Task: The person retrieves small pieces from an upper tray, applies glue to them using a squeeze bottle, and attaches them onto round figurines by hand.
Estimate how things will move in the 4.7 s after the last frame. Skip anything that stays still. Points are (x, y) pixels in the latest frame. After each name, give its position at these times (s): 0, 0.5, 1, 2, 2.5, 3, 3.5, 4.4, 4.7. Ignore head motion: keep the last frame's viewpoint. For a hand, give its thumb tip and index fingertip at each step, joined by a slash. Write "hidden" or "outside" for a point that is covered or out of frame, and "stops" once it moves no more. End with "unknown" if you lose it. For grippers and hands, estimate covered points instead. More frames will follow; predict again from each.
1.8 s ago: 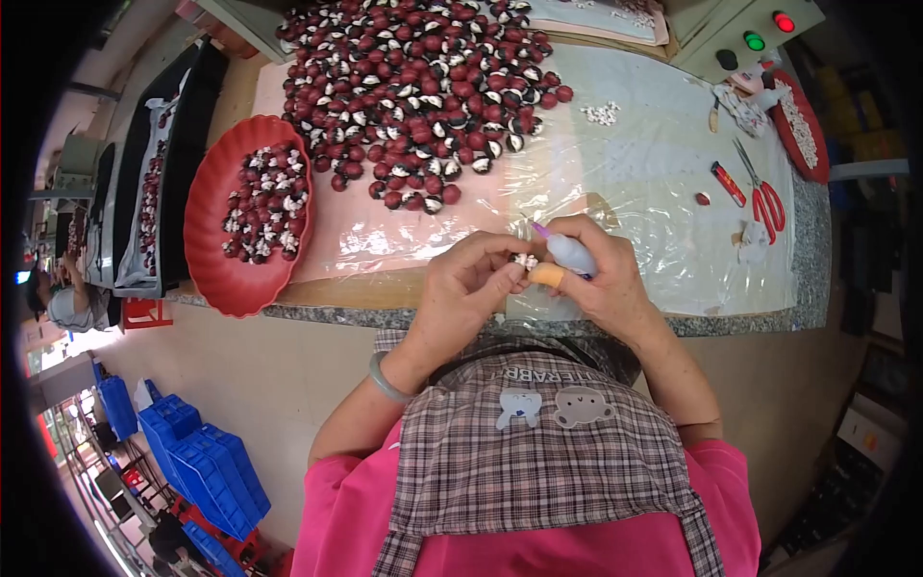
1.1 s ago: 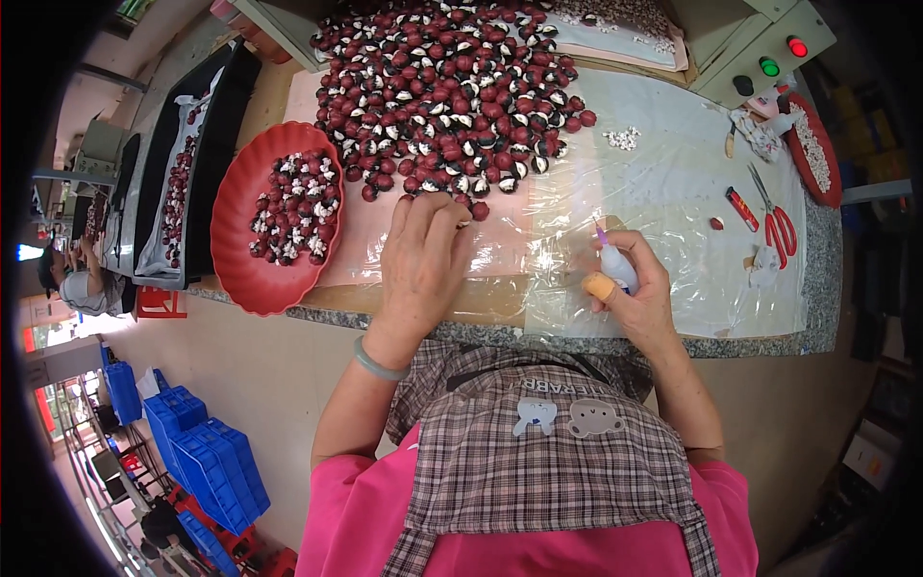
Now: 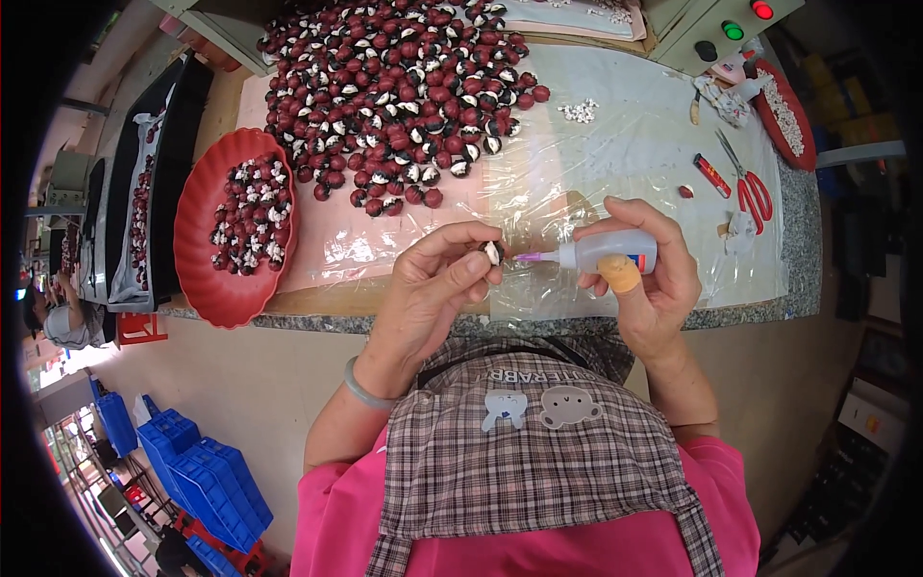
glue squeeze bottle with purple nozzle: (610, 252) (602, 259) (600, 262) (603, 99) (621, 138) (622, 132) (607, 138) (560, 242) (553, 254)
tiny white decorative piece: hidden hidden hidden hidden hidden (582, 139) (560, 179) (512, 263) (503, 268)
left hand: (481, 258)/(494, 227) (482, 259)/(497, 233) (487, 259)/(504, 235) (476, 260)/(487, 233) (478, 260)/(489, 238) (479, 258)/(493, 232) (474, 256)/(491, 235) (503, 275)/(515, 242) (493, 279)/(510, 245)
right hand: (607, 256)/(612, 201) (582, 271)/(598, 214) (578, 277)/(597, 222) (597, 109)/(591, 93) (611, 143)/(615, 127) (604, 137)/(603, 126) (600, 144)/(599, 128) (527, 263)/(525, 258) (519, 268)/(515, 269)

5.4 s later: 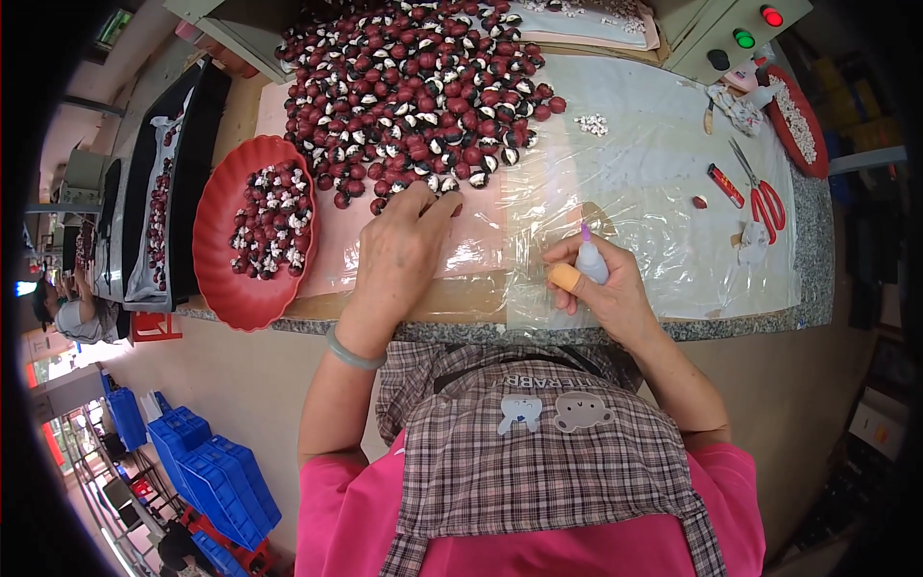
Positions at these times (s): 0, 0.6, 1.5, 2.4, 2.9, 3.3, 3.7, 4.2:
glue squeeze bottle with purple nozzle: (590, 260) (589, 255) (620, 266) (642, 233) (638, 141) (621, 127) (626, 196) (582, 262)
round red, black and white figurine: (464, 228) (494, 252) (519, 263) (515, 261) (510, 260) (513, 263) stops
tiny white decorative piece: hidden hidden hidden hidden hidden hidden (580, 210) (530, 267)
left hand: (441, 221)/(450, 199) (482, 253)/(498, 235) (502, 267)/(520, 246) (503, 263)/(520, 244) (499, 266)/(514, 243) (503, 267)/(518, 248) (507, 260)/(525, 237) (515, 271)/(525, 250)
right hand: (554, 272)/(548, 259) (587, 256)/(578, 232) (609, 274)/(624, 223) (636, 243)/(654, 213) (619, 150)/(623, 134) (611, 135)/(615, 118) (590, 211)/(586, 204) (545, 275)/(545, 261)

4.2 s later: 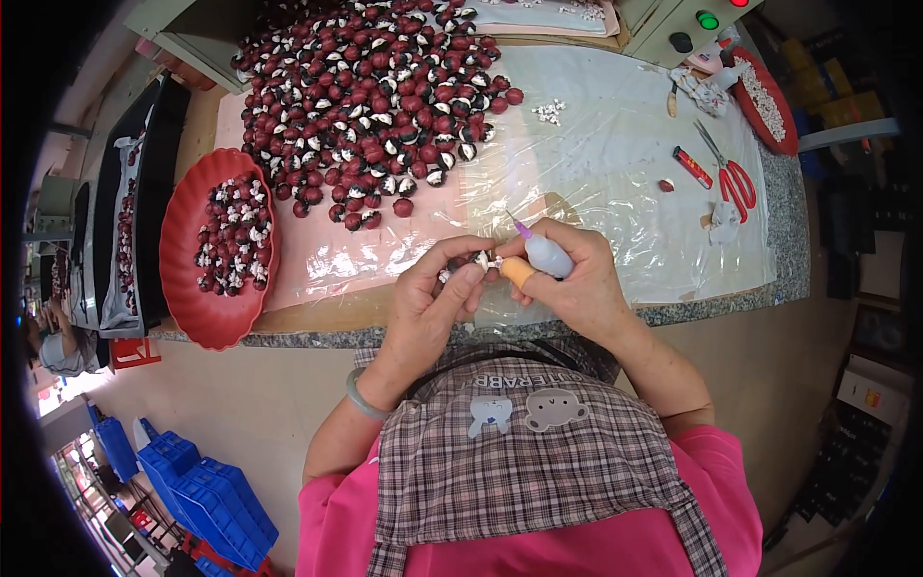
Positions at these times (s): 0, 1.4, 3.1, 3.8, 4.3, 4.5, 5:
glue squeeze bottle with purple nozzle: (545, 254) (558, 256) (575, 261) (570, 265) (612, 175) (611, 136) (558, 115)
round red, black and white figurine: (372, 219) (372, 219) (469, 265) (477, 267) (464, 259) stops
left hand: (477, 269)/(486, 245) (267, 235)/(269, 210) (467, 278)/(471, 245) (476, 278)/(481, 248) (458, 266)/(464, 242) stops
right hand: (508, 270)/(507, 256) (522, 262)/(516, 241) (570, 269)/(580, 212) (547, 283)/(568, 221) (596, 190)/(605, 164) (581, 147)/(591, 139) (553, 124)/(565, 116)

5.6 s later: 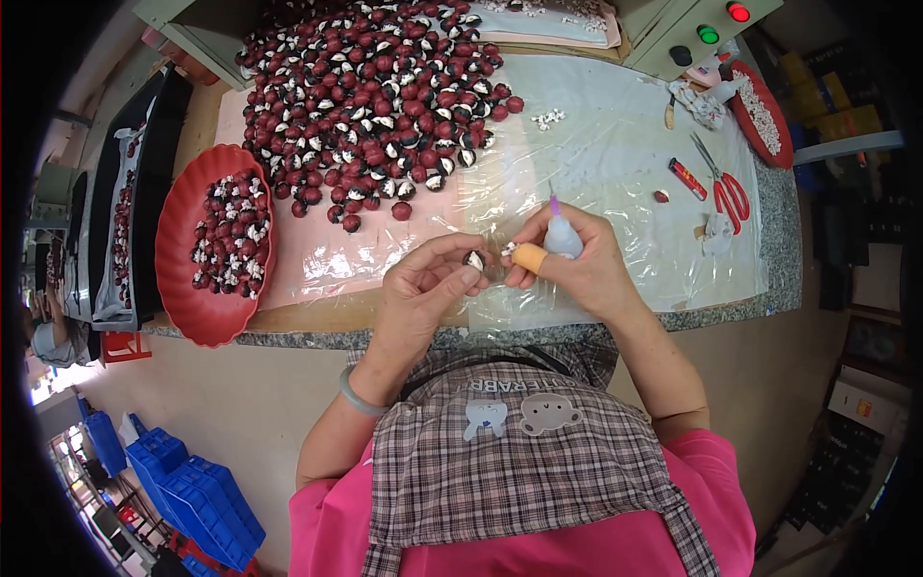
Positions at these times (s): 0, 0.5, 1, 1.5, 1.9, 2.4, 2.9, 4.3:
glue squeeze bottle with purple nozzle: (561, 237) (537, 271) (546, 264) (565, 263) (564, 249) (583, 255) (574, 269) (598, 117)
round red, black and white figurine: (475, 261) (481, 271) (441, 264) hidden hidden hidden hidden hidden
round red, black and white figurine: (401, 211) (401, 211) (401, 211) (397, 210) (445, 248) (465, 268) (470, 272) (460, 261)
tiny white decorative piece: (508, 250) (488, 270) (452, 268) hidden hidden hidden hidden hidden
left hand: (473, 271)/(478, 241) (479, 284)/(484, 253) (448, 278)/(452, 248) (399, 222)/(394, 208) (428, 250)/(447, 226) (457, 270)/(469, 245) (465, 278)/(475, 252) (452, 270)/(464, 242)
right hand: (519, 252)/(518, 244) (498, 278)/(509, 270) (503, 278)/(498, 255) (526, 269)/(522, 250) (552, 261)/(555, 222) (565, 268)/(582, 210) (557, 279)/(575, 220) (576, 128)/(579, 119)

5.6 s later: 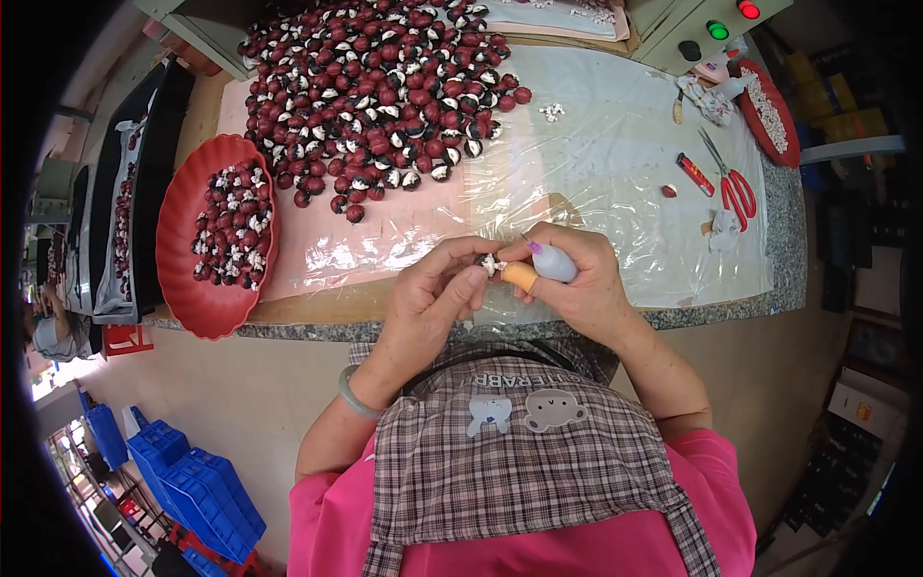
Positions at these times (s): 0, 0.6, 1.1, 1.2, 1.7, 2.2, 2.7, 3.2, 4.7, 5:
glue squeeze bottle with purple nozzle: (552, 261) (542, 268) (567, 254) (566, 256) (559, 235) (572, 228) (578, 240) (583, 258) (592, 245) (600, 170)
round red, black and white figurine: (355, 213) (355, 213) (354, 213) (354, 215) (399, 236) (440, 249) (452, 251) (471, 262) (462, 259) (462, 257)
left hand: (480, 270)/(492, 246) (471, 266)/(483, 247) (360, 226)/(347, 207) (361, 224)/(350, 211) (383, 228)/(411, 219) (437, 255)/(448, 228) (441, 250)/(465, 234) (461, 265)/(480, 245) (453, 256)/(475, 246) (453, 253)/(471, 238)
right hand: (514, 270)/(508, 257) (499, 272)/(498, 242) (525, 262)/(528, 237) (524, 262)/(527, 238) (550, 244)/(546, 214) (568, 235)/(564, 199) (570, 247)/(576, 195) (572, 266)/(586, 209) (576, 255)/(594, 213) (587, 183)/(586, 156)

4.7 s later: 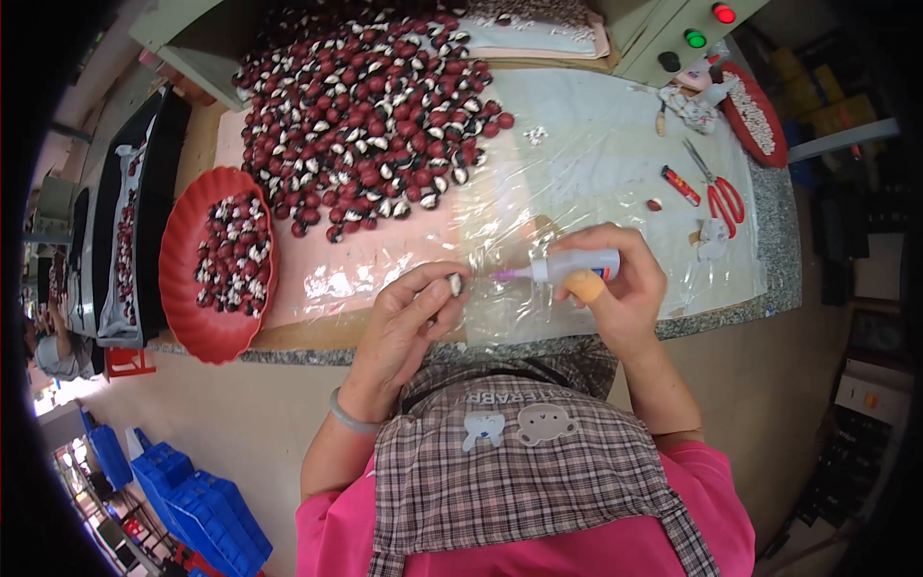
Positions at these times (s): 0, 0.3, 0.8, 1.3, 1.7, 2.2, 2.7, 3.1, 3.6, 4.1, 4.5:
glue squeeze bottle with purple nozzle: (577, 265) (586, 190) (556, 124) (581, 190) (545, 270) (537, 288) (546, 276) (551, 277) (544, 276) (547, 262) (557, 251)
round red, black and white figurine: (454, 284) (454, 281) (455, 277) (456, 278) (468, 284) (478, 294) (373, 284) hidden hidden hidden hidden
round red, black and white figurine: (335, 234) (335, 234) (335, 234) (335, 234) (335, 234) (335, 234) (335, 234) (328, 231) (366, 262) (429, 274) (437, 274)
tiny white decorative piece: hidden hidden hidden (535, 207) (489, 282) (482, 293) hidden hidden hidden hidden hidden
left hand: (445, 281)/(466, 270) (446, 279)/(463, 262) (450, 279)/(465, 257) (450, 277)/(464, 255) (467, 290)/(477, 269) (473, 305)/(480, 275) (360, 267)/(378, 265) (334, 241)/(325, 222) (356, 258)/(365, 247) (406, 270)/(441, 257) (420, 272)/(449, 263)
right hand: (562, 276)/(578, 234) (573, 204)/(572, 176) (547, 136)/(550, 118) (544, 208)/(545, 198) (503, 285)/(503, 277) (493, 297)/(494, 293) (505, 290)/(495, 266) (515, 289)/(505, 270) (513, 294)/(507, 265) (548, 265)/(536, 239) (556, 258)/(556, 217)

